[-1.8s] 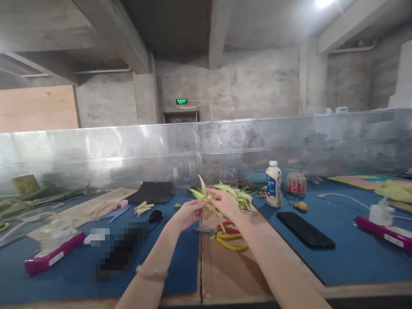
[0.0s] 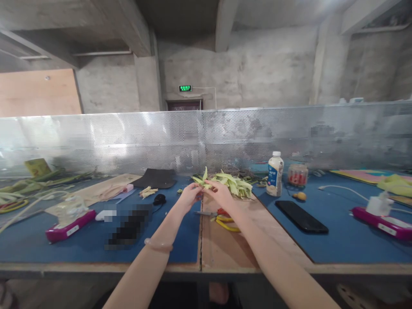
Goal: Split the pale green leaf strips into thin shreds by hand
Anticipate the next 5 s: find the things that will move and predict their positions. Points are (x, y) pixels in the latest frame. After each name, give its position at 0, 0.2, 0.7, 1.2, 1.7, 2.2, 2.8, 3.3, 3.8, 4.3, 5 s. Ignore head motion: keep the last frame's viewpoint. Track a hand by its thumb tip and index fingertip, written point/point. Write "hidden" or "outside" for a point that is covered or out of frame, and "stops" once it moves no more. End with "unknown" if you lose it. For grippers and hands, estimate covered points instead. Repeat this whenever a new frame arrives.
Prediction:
right hand: (205, 189)/(204, 180) (206, 186)/(206, 182) (210, 185)/(209, 186) (209, 186)/(210, 188) (208, 185)/(208, 188) (208, 187)/(206, 189) (209, 186)/(205, 176) (211, 184)/(211, 172) (219, 182)/(216, 185) (218, 176)/(216, 176) (206, 187)/(205, 187)

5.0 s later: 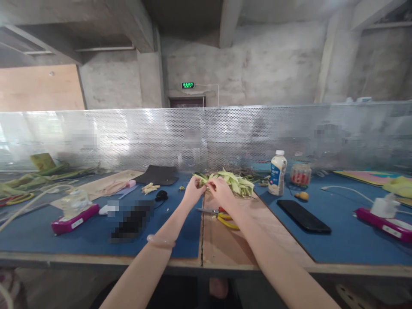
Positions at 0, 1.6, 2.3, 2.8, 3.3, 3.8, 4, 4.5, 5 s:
left hand: (207, 186)/(202, 181) (209, 185)/(209, 182) (204, 179)/(204, 185) (193, 176)/(196, 180) (193, 172)/(190, 177) (197, 174)/(190, 177) (197, 174)/(190, 176) (204, 179)/(205, 179) (209, 185)/(208, 179)
right hand: (208, 184)/(207, 184) (219, 176)/(215, 170) (219, 178)/(214, 171) (222, 181)/(218, 165) (220, 180)/(218, 165) (209, 182)/(203, 176) (209, 182)/(203, 180) (213, 183)/(207, 172) (220, 183)/(214, 169)

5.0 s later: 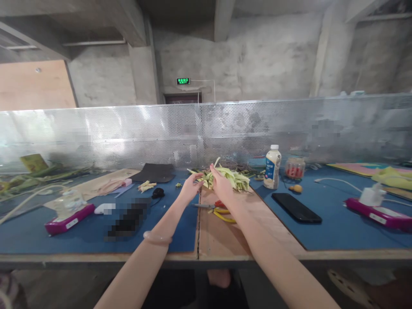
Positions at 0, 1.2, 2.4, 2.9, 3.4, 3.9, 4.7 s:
left hand: (204, 181)/(204, 175) (201, 185)/(201, 167) (197, 183)/(199, 166) (196, 184)/(199, 166) (201, 186)/(204, 166) (206, 189)/(209, 169) (208, 187)/(205, 164)
right hand: (216, 179)/(210, 165) (212, 177)/(209, 170) (207, 179)/(205, 181) (206, 180)/(205, 185) (210, 174)/(204, 176) (215, 174)/(211, 178) (220, 168)/(215, 171)

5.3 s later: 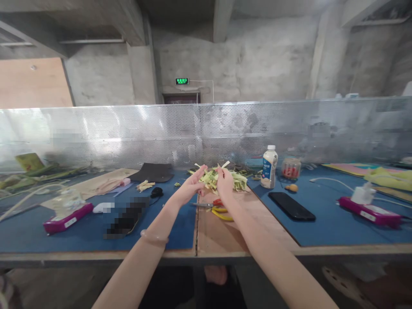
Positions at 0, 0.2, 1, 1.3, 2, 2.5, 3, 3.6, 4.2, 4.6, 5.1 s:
left hand: (206, 187)/(207, 165) (206, 187)/(208, 165) (205, 178)/(202, 168) (210, 183)/(207, 170) (205, 184)/(205, 178) (204, 184)/(205, 179) (203, 184)/(204, 179) (204, 185)/(205, 180) (199, 180)/(203, 175) (197, 179)/(201, 175) (204, 186)/(205, 176)
right hand: (221, 168)/(215, 171) (220, 167)/(215, 171) (218, 167)/(213, 168) (215, 169)/(210, 172) (206, 182)/(204, 183) (207, 182)/(203, 183) (204, 178)/(201, 181) (207, 175)/(206, 178) (201, 184)/(202, 181) (201, 184)/(202, 182) (205, 178)/(203, 181)

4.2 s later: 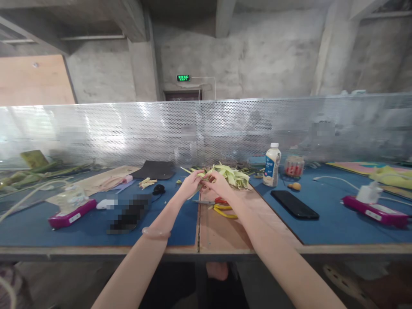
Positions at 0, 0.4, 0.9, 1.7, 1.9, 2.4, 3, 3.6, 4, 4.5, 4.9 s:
left hand: (202, 177)/(205, 172) (200, 177)/(203, 172) (206, 183)/(207, 174) (207, 188)/(209, 175) (207, 188)/(207, 172) unknown
right hand: (204, 182)/(204, 179) (203, 181)/(204, 179) (208, 176)/(205, 178) (209, 176)/(207, 177) (209, 176)/(207, 177) (210, 173)/(207, 176) (203, 181)/(203, 185) (205, 182)/(202, 183) (204, 180)/(204, 184) (206, 176)/(204, 179) (207, 175)/(205, 178)

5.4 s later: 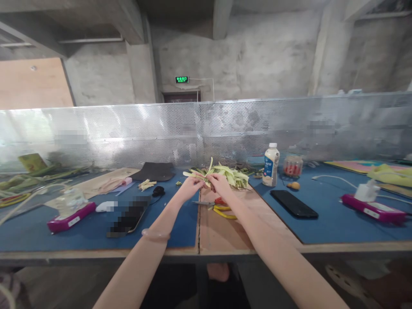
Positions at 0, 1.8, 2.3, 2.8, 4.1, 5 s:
left hand: (205, 182)/(208, 188) (201, 179)/(202, 176) unknown

